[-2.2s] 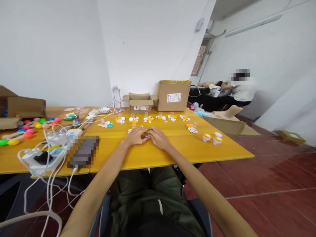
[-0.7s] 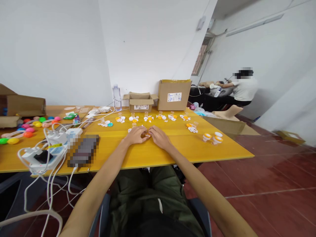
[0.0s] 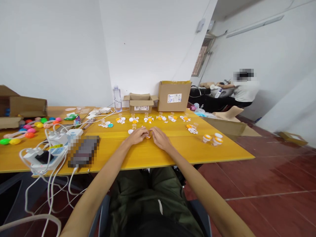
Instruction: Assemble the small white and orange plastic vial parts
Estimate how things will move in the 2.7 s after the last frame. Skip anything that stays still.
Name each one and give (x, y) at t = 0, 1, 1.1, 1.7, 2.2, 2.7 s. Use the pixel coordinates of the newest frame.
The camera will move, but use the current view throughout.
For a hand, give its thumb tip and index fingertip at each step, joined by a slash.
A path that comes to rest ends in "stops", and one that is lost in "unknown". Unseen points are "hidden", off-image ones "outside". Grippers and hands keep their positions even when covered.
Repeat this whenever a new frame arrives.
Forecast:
right hand: (152, 134)/(148, 134) (146, 138)/(144, 133) stops

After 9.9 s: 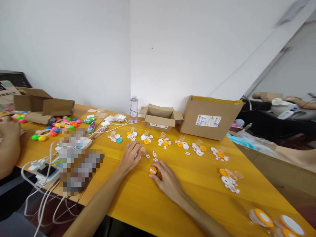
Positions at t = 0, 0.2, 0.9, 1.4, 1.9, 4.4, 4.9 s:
white round cap cover: hidden hidden hidden hidden (138, 154) (152, 161) (152, 161)
left hand: (141, 149)/(143, 150) (141, 149)/(143, 149) (145, 149)/(147, 144) (141, 149)/(146, 144) (138, 155)/(139, 151) (155, 162)/(151, 164) (155, 162)/(151, 163)
right hand: (152, 174)/(150, 169) (151, 175)/(149, 169) (150, 174)/(150, 167) (159, 162)/(158, 162) (156, 162)/(157, 161) unknown

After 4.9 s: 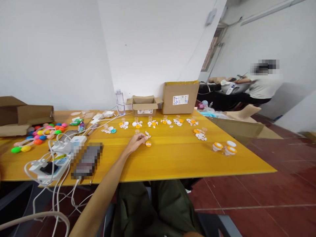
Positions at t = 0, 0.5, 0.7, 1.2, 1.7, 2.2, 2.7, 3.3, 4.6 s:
left hand: (149, 138)/(146, 141) (148, 136)/(146, 140) (146, 134)/(145, 141) (146, 135)/(147, 138) (150, 139)/(148, 140) (151, 141)/(149, 143) (151, 140)/(149, 143) (151, 142)/(151, 144) (152, 145)/(151, 143)

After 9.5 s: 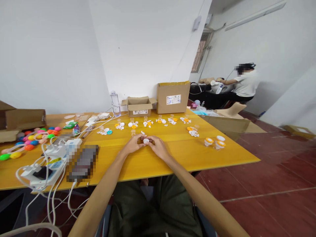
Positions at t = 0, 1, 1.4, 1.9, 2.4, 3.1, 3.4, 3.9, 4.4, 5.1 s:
left hand: (147, 145)/(147, 140) (147, 145)/(148, 138) (146, 145)/(147, 139) (146, 145)/(147, 139) (146, 145)/(147, 139) (146, 144)/(148, 139) (146, 145)/(147, 138) (144, 139)/(145, 136) (133, 135)/(135, 127) (137, 137)/(140, 138)
right hand: (145, 142)/(143, 141) (146, 137)/(148, 144) (145, 139)/(144, 144) (145, 141)/(142, 142) (146, 142)/(142, 142) (145, 142)/(143, 142) (146, 140)/(145, 140) (144, 135)/(143, 134) (141, 135)/(141, 134) (144, 136)/(143, 135)

